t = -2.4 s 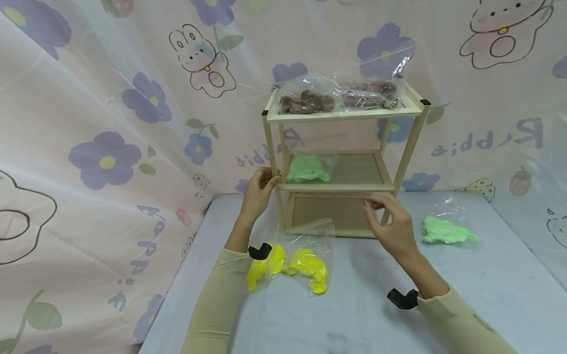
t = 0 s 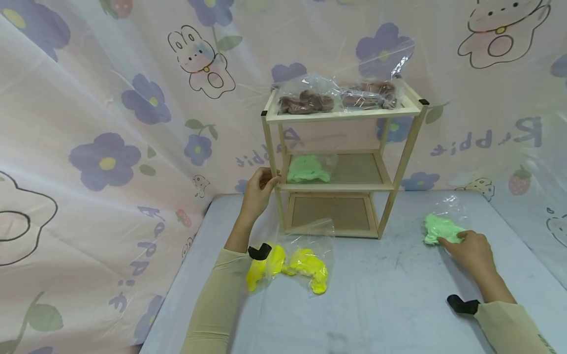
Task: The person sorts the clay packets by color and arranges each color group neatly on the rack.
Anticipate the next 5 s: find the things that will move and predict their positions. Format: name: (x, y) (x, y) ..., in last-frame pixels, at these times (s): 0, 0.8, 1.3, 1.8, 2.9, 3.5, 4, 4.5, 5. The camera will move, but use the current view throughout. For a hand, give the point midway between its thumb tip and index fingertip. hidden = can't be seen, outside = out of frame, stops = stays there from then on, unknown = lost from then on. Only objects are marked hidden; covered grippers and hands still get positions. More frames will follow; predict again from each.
green clay packet: (444, 229) (437, 230) (430, 219) (430, 211) (419, 212) (380, 209) (369, 190) (364, 181) (361, 168)
right hand: (458, 239) (454, 243) (443, 233) (439, 226) (429, 222) (399, 219) (383, 203) (377, 191) (371, 182)

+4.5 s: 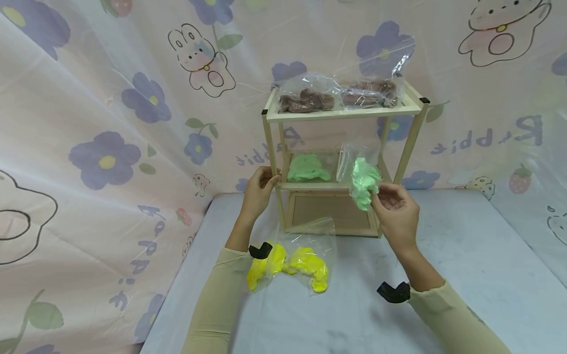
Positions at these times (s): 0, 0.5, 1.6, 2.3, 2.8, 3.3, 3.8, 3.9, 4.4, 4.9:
green clay packet: (364, 180) (361, 167) (351, 162) (352, 164) stops
right hand: (377, 190) (371, 181) (358, 174) (360, 177) (346, 201) (334, 229) (326, 263) (325, 269) (324, 280) (324, 282)

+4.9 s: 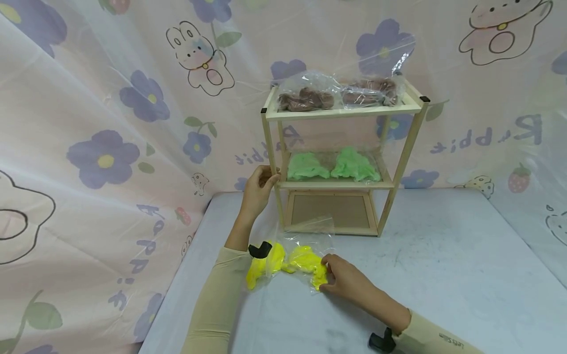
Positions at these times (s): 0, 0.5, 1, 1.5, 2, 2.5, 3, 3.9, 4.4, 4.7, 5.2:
yellow clay packet: (307, 263) (307, 262) (308, 262) (315, 262) (320, 260) (322, 250) (316, 236) (305, 223) (305, 218) stops
right hand: (323, 281) (325, 281) (329, 281) (337, 276) (340, 270) (343, 258) (338, 243) (324, 225) stops

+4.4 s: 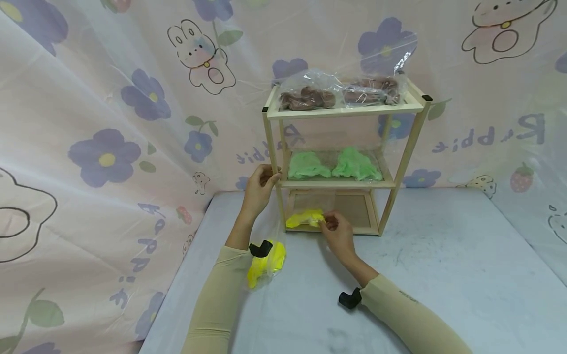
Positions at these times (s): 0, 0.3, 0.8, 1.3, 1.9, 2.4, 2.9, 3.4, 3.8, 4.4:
right hand: (324, 222) (325, 223) (325, 224) (326, 222) (327, 222) (337, 224) (363, 211) (406, 181) (413, 168) (403, 167)

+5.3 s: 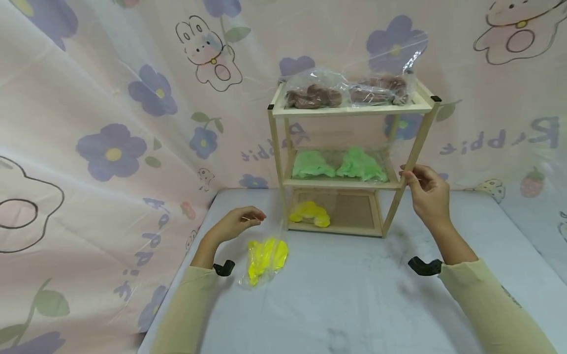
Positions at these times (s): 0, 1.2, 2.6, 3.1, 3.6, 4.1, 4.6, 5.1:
yellow clay packet: (267, 258) (267, 258) (297, 260) (313, 244) (330, 236) (344, 225) (346, 213) (349, 209)
left hand: (265, 220) (256, 248) (282, 256) (296, 245) (315, 238) (329, 230) (333, 221) (339, 216)

